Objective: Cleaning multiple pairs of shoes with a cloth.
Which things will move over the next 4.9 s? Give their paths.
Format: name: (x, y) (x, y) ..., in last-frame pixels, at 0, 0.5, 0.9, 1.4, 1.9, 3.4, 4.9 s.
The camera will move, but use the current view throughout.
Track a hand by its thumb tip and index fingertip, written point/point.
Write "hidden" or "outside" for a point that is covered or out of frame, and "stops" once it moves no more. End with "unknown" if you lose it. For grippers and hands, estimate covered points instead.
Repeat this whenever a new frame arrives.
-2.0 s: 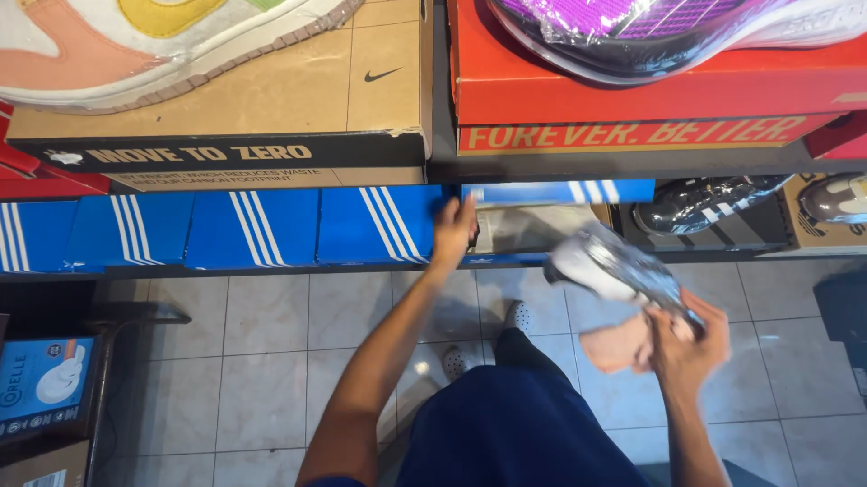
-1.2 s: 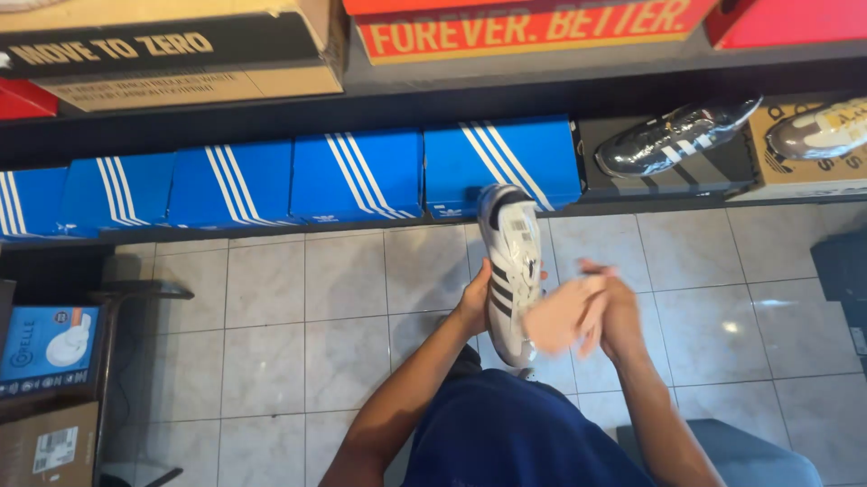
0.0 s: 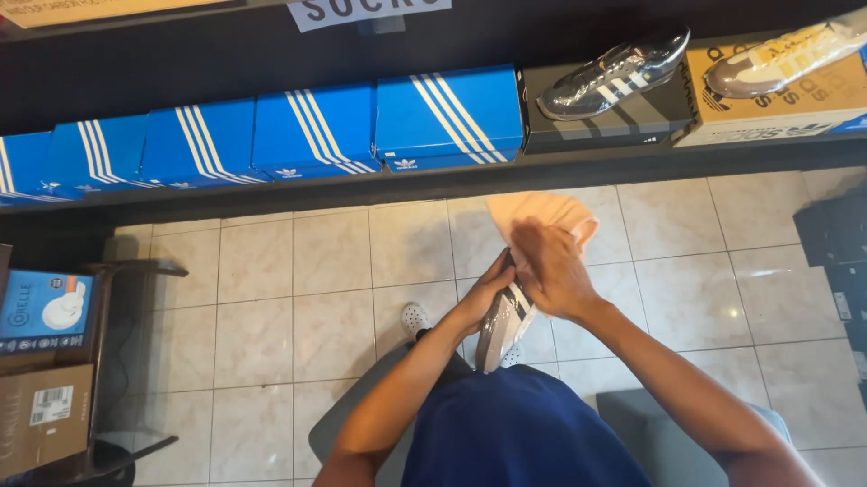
pink cloth: (542, 221) (534, 207) (521, 281) (510, 294) (473, 272) (502, 222) (459, 293)
white sneaker with black stripes: (512, 304) (513, 287) (502, 250) (493, 255) (492, 244) (454, 280) (456, 214)
left hand: (522, 271)/(520, 250) (502, 266)/(512, 256) (492, 243)/(475, 219) (466, 233)/(514, 238) (464, 226)/(498, 236) (460, 264)/(464, 246) (428, 219)/(462, 217)
right hand: (518, 279)/(509, 242) (552, 212)/(544, 201) (469, 310)/(532, 247) (487, 352)/(512, 283) (467, 339)/(444, 315) (490, 188)/(482, 206) (472, 336)/(457, 326)

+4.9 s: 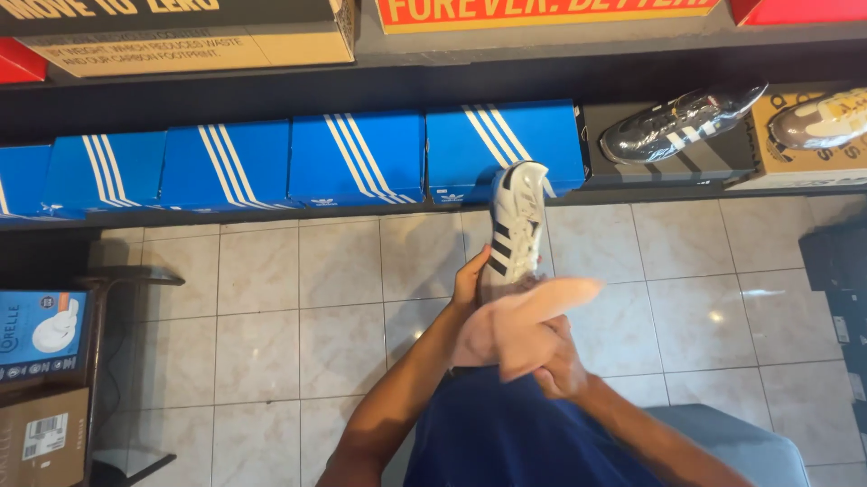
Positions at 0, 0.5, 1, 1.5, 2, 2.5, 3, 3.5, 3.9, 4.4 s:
pink cloth: (518, 325) (516, 251) (525, 241) (505, 239) (512, 217) (451, 258) (512, 309) (535, 277) (552, 265) (520, 202)
white sneaker with black stripes: (513, 243) (501, 316) (507, 303) (501, 307) (490, 269) (476, 245) (480, 261) (542, 182) (518, 126) (534, 140)
left hand: (486, 248)/(519, 246) (486, 261)/(502, 254) (500, 274)/(510, 254) (503, 278)/(506, 278) (475, 266)/(480, 253) (452, 258)/(464, 257) (477, 248)/(500, 248) (541, 202)/(524, 167) (525, 135)/(519, 106) (424, 224)/(425, 204)
right hand: (537, 371)/(514, 358) (529, 272)/(509, 238) (525, 244)/(522, 224) (499, 267)/(485, 246) (514, 246)/(521, 229) (455, 309)/(445, 282) (528, 296)/(530, 276) (528, 270)/(543, 233) (542, 253)/(547, 235) (543, 182)/(528, 188)

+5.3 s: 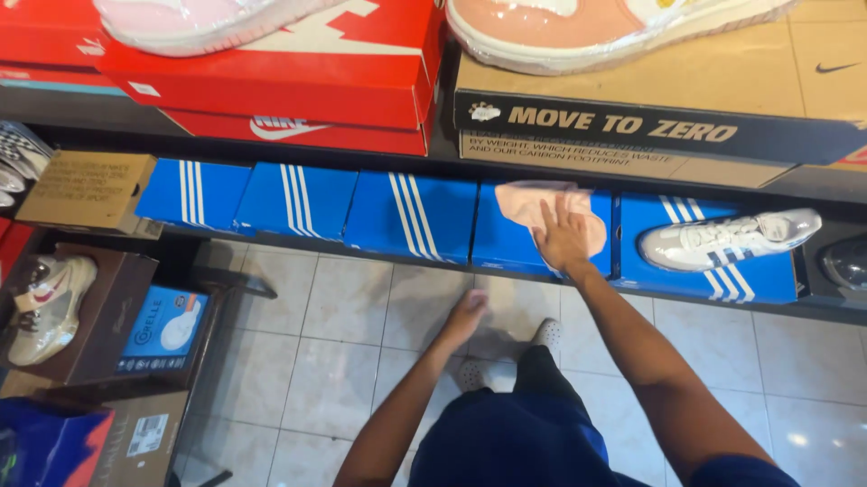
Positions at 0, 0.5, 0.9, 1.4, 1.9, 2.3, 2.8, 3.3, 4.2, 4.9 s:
pink cloth: (545, 214) (539, 328) (540, 263) (552, 257) (591, 356) (618, 423) (618, 418) (587, 368) (362, 378) (343, 383)
cream sneaker with pink stripes: hidden hidden (512, 214) (517, 216) (573, 291) (634, 347) (632, 331) (551, 296) (336, 304) (330, 302)
blue Adidas shoebox: (542, 233) (536, 233) (513, 233) (527, 226) (540, 238) (576, 225) stops
blue Adidas shoebox: (409, 216) (409, 216) (409, 216) (409, 216) (409, 216) (409, 216) (435, 223) (436, 210) stops
small tan cardboard shoebox: (87, 191) (87, 191) (87, 191) (87, 191) (87, 191) (87, 191) (87, 191) (87, 191) (87, 200) (105, 181)
left hand: (486, 301)/(486, 292) (485, 237)/(486, 244) (475, 173)/(474, 171) (478, 180)/(483, 190) (489, 224)/(495, 237) (488, 261)/(479, 267) (442, 251)/(423, 263) (371, 279)/(358, 286) (178, 237)/(151, 216) (167, 211)/(142, 191)
right hand: (531, 230)/(537, 204) (567, 294)/(559, 323) (538, 246)/(549, 217) (551, 240)/(559, 212) (593, 330)/(621, 294) (632, 399)/(674, 373) (630, 390)/(668, 357) (577, 345)/(589, 298) (354, 355)/(380, 314) (339, 359)/(373, 324)

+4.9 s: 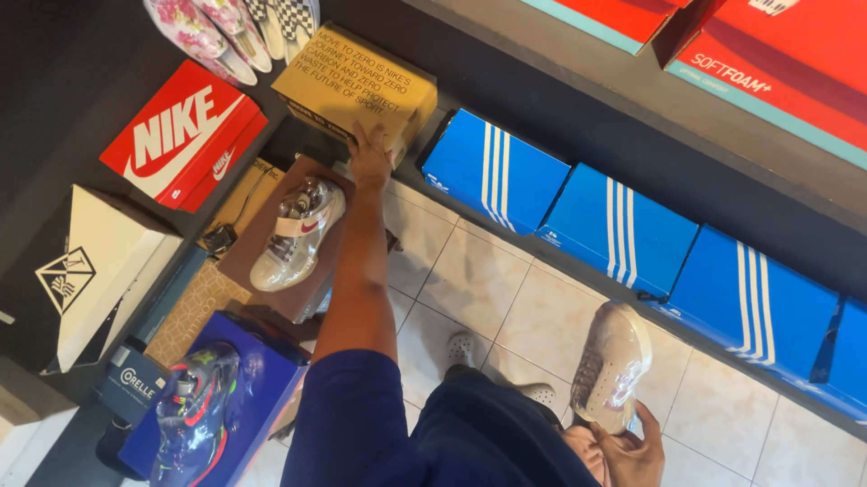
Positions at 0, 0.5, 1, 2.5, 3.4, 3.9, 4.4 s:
pink cloth: (585, 452) (575, 449) (567, 453) (585, 485) outside outside outside
cream sneaker with pink stripes: (611, 367) (602, 361) (610, 371) (645, 409) outside (717, 444) (729, 443)
lighter blue Adidas shoebox: (619, 231) (619, 231) (619, 231) (766, 278) outside stops
small blue Adidas shoebox: (494, 170) (497, 157) (493, 143) (544, 173) stops
left hand: (393, 150)/(380, 119) (480, 195)/(496, 155) (496, 195)/(518, 153) (612, 300)/(665, 290) (712, 381)/(755, 356) (698, 413)/(709, 405) (752, 417)/(738, 403)
right hand: (590, 426)/(634, 402) (581, 422)/(623, 398) (575, 429)/(620, 410) (598, 458)/(634, 441) outside outside outside

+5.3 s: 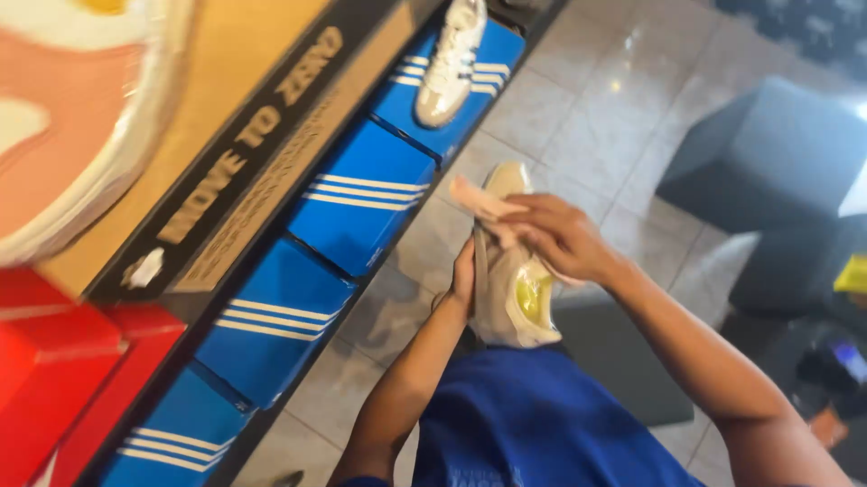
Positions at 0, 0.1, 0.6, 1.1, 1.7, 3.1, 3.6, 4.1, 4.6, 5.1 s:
pink cloth: (499, 214) (492, 237) (600, 176) (706, 79) outside outside outside (789, 43) (653, 77) (564, 37)
cream sneaker with pink stripes: (512, 264) (512, 263) (565, 266) (654, 122) (714, 85) outside (626, 6) (657, 49) (666, 124) (559, 80)
left hand: (480, 218)/(522, 217) (490, 228)/(539, 220) (557, 203)/(594, 211) (660, 124)/(686, 146) (713, 42)/(733, 64) outside (636, 39)/(634, 39) (666, 82)/(629, 75) (606, 118)/(594, 102) (528, 115)/(515, 120)
right hand: (518, 246)/(505, 244) (523, 259)/(504, 250) (605, 185)/(593, 190) (727, 114)/(686, 103) outside outside outside (823, 26)/(785, 63) (655, 68)/(647, 75) (537, 55)/(510, 71)

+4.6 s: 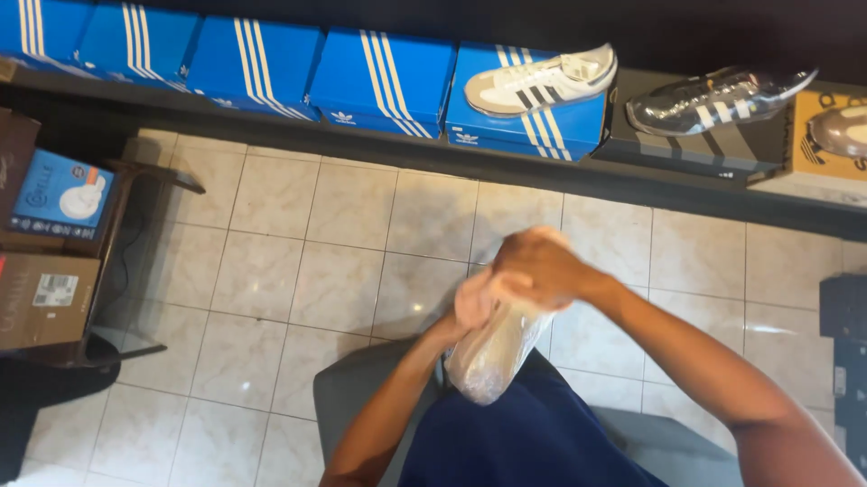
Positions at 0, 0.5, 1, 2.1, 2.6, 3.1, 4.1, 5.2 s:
pink cloth: (499, 287) (534, 201) (404, 192) (476, 122) (489, 117) (392, 134) (316, 93) (330, 63)
cream sneaker with pink stripes: (499, 338) (497, 218) (410, 211) (401, 113) (412, 94) (430, 76) stops
left hand: (488, 281)/(507, 267) (454, 200)/(457, 197) (391, 185)/(393, 190) (326, 121)/(313, 101) (371, 110)/(358, 84) (330, 130)/(333, 99) (263, 154)/(270, 149) outside/(249, 4)
right hand: (504, 283)/(503, 283) (502, 179)/(488, 166) (419, 205)/(411, 190) (483, 94)/(489, 93) (505, 88)/(510, 88) (394, 135)/(397, 144) (312, 98)/(316, 85) (284, 56)/(293, 42)

